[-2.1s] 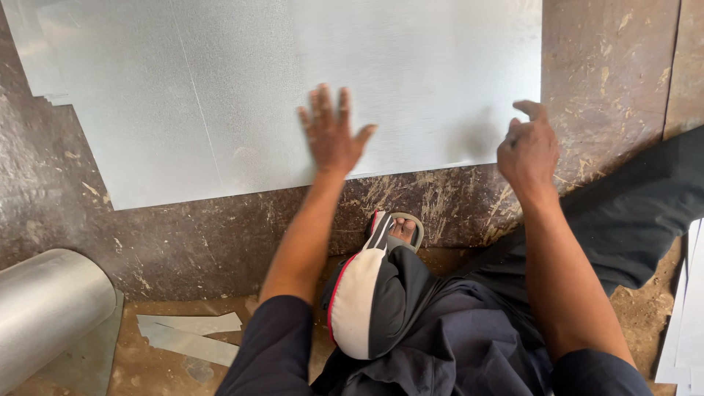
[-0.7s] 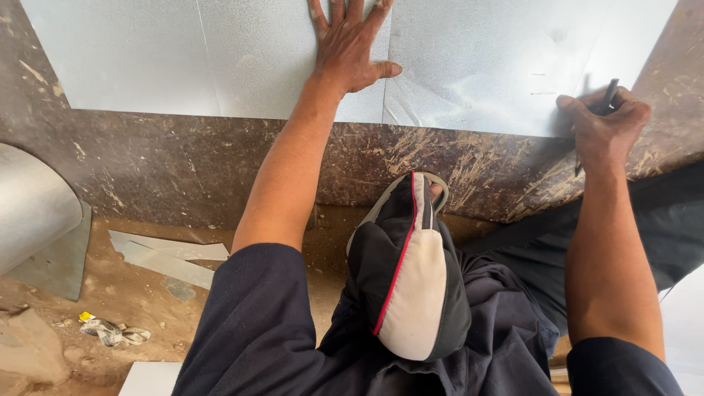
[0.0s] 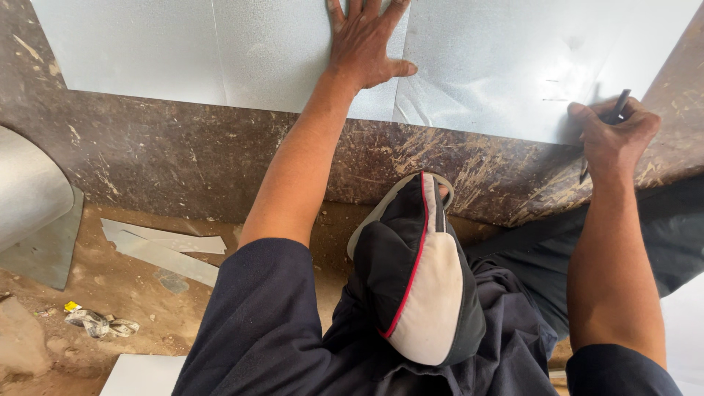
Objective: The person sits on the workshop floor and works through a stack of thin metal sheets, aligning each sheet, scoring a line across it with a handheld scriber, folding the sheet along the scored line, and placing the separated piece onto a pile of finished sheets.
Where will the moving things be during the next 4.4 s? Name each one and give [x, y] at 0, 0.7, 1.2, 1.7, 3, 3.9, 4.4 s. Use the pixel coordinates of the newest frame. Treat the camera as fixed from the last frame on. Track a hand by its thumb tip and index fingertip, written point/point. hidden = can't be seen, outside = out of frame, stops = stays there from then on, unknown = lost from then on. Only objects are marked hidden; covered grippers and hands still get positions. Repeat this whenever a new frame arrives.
thin dark metal scriber: [605, 133] [605, 131] [606, 130] [607, 135] [606, 132] [586, 113] [662, 98]
left hand: [411, 73]/outside [417, 69]/outside [415, 69]/outside [415, 74]/outside [417, 68]/outside [559, 17]/outside [588, 31]/outside
right hand: [578, 110]/[586, 114] [580, 102]/[589, 111] [582, 102]/[590, 111] [584, 110]/[590, 116] [581, 102]/[591, 111] [565, 100]/[574, 107] [661, 68]/[614, 98]

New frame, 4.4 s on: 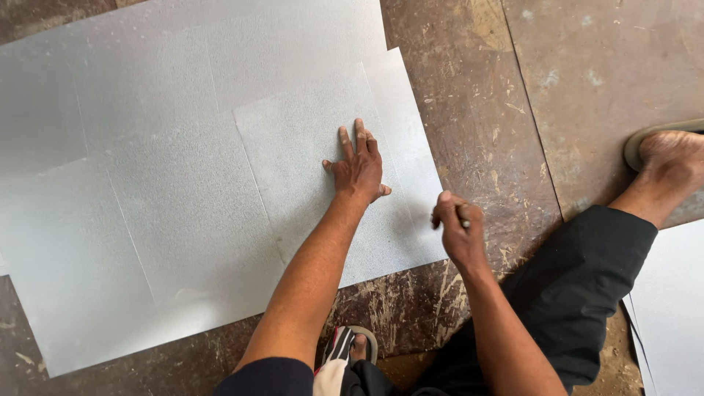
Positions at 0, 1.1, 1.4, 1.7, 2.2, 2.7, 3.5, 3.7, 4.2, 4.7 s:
thin dark metal scriber: [459, 215] [397, 139] [430, 219] [424, 235] [427, 206] [446, 301] [461, 244] [473, 247] [481, 267] [417, 161]
small rectangular metal template sheet: [330, 174] [330, 174] [330, 174] [330, 174] [330, 174] [330, 174] [300, 208] [291, 215] [277, 216] [214, 124]
large scored metal sheet: [220, 209] [220, 209] [220, 209] [220, 209] [220, 209] [220, 209] [222, 212] [217, 215] [227, 224] [154, 143]
left hand: [392, 194]/[367, 131] [392, 198]/[373, 136] [391, 195]/[371, 132] [397, 213]/[377, 163] [414, 264]/[389, 205] [413, 259]/[389, 200] [333, 277]/[313, 237] [300, 303]/[267, 269] [265, 289]/[279, 270] [212, 199]/[212, 176]
right hand: [439, 201]/[436, 223] [388, 134]/[395, 153] [423, 217]/[427, 239] [417, 228]/[421, 247] [423, 202]/[423, 222] [436, 296]/[443, 311] [461, 240]/[461, 226] [448, 218]/[455, 227] [459, 244]/[464, 255] [388, 132]/[398, 148]

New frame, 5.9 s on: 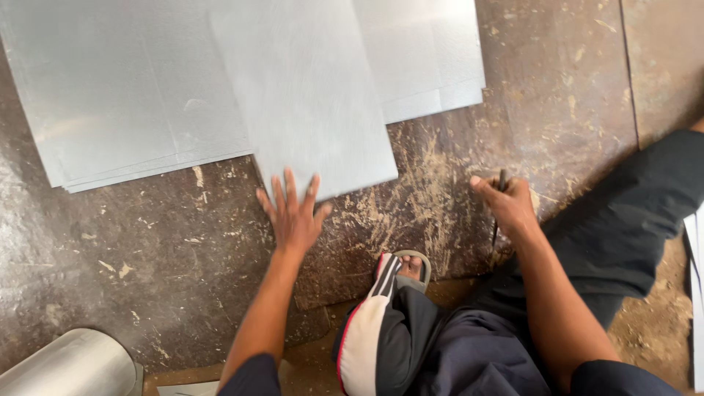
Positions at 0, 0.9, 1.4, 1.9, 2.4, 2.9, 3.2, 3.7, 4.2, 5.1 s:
thin dark metal scriber: [498, 209] outside outside outside outside outside outside [578, 151] [479, 193] [469, 211]
small rectangular metal template sheet: [308, 93] [463, 233] [463, 233] [463, 233] [463, 233] [463, 233] [463, 233] [463, 233] [463, 233] [162, 344]
large plain shiny metal sheet: hidden outside outside outside outside outside outside outside [493, 139] [482, 181]
left hand: [331, 207]/[316, 175] [352, 177]/[360, 168] [348, 188]/[361, 177] [366, 123]/[363, 144] outside outside outside [364, 126]/[364, 111] [294, 173]/[281, 167] [144, 239]/[130, 253]
right hand: [476, 177]/[479, 193] outside outside outside outside outside outside [591, 105]/[595, 122] [452, 165]/[453, 175] [438, 189]/[442, 199]

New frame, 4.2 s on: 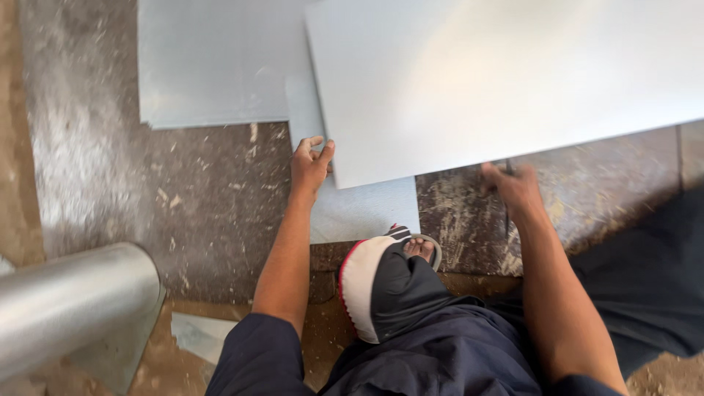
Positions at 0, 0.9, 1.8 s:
thin dark metal scriber: [508, 198] [496, 220] [521, 223]
small rectangular metal template sheet: [352, 198] [227, 136] [394, 101]
large plain shiny metal sheet: [506, 66] [482, 77] [482, 77]
left hand: [332, 148]/[322, 142] [194, 166]/[180, 176] [341, 147]/[324, 138]
right hand: [485, 166]/[484, 177] [468, 192]/[470, 205] [503, 192]/[501, 203]

